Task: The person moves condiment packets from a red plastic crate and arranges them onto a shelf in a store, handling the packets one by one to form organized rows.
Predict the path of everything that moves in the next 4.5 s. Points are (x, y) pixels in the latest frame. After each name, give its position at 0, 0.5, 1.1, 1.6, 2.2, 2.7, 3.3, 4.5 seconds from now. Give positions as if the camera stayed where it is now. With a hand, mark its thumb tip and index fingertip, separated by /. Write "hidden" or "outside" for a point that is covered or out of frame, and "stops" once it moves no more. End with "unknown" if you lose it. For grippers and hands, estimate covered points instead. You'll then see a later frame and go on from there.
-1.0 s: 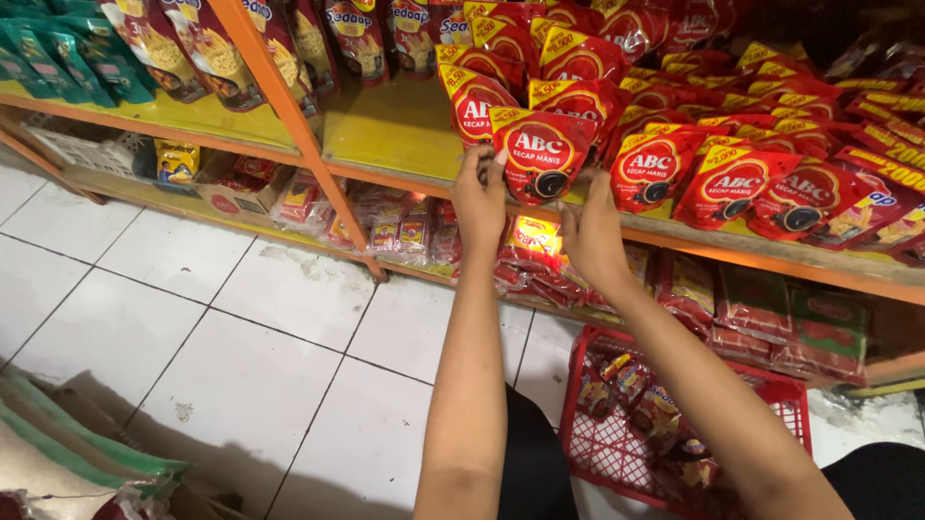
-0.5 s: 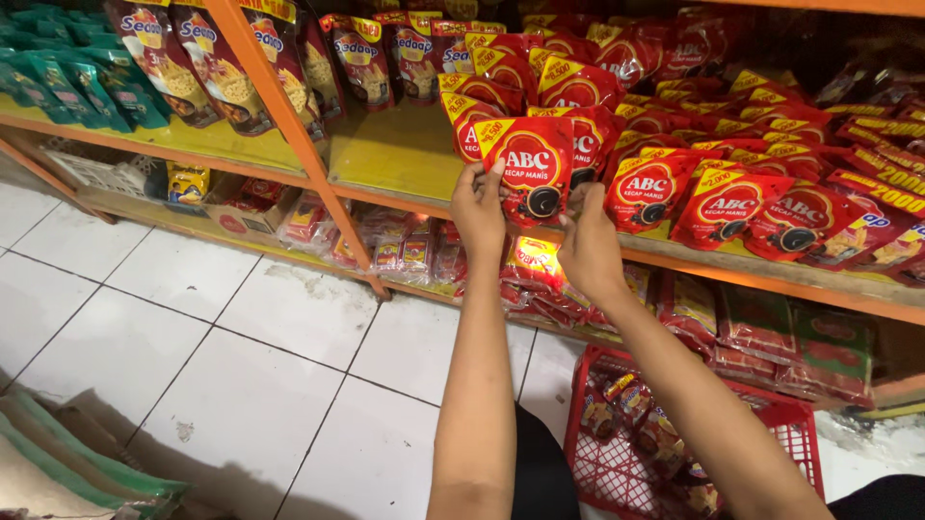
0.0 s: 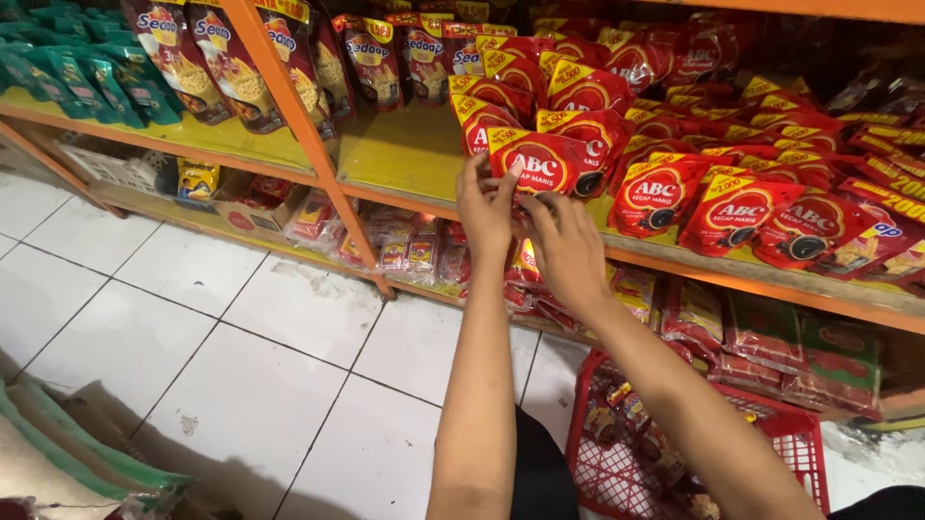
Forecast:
red ABC kecap manis pouch: (536, 169) (530, 158) (538, 148) (544, 170) stops
red plastic crate: (694, 445) (694, 445) (694, 445) (694, 445) (694, 445) (694, 445) (699, 453) (908, 516)
left hand: (517, 167)/(488, 151) (502, 176)/(477, 137) (513, 173)/(501, 135) (527, 170)/(520, 122) (665, 374)/(666, 336) (651, 403)/(654, 378) (601, 398)/(593, 371) (714, 391)/(708, 374)
right hand: (528, 228)/(529, 197) (533, 213)/(509, 160) (534, 204)/(517, 152) (548, 232)/(541, 182) (690, 375)/(689, 356) (672, 442)/(688, 431) (748, 434)/(801, 433) outside

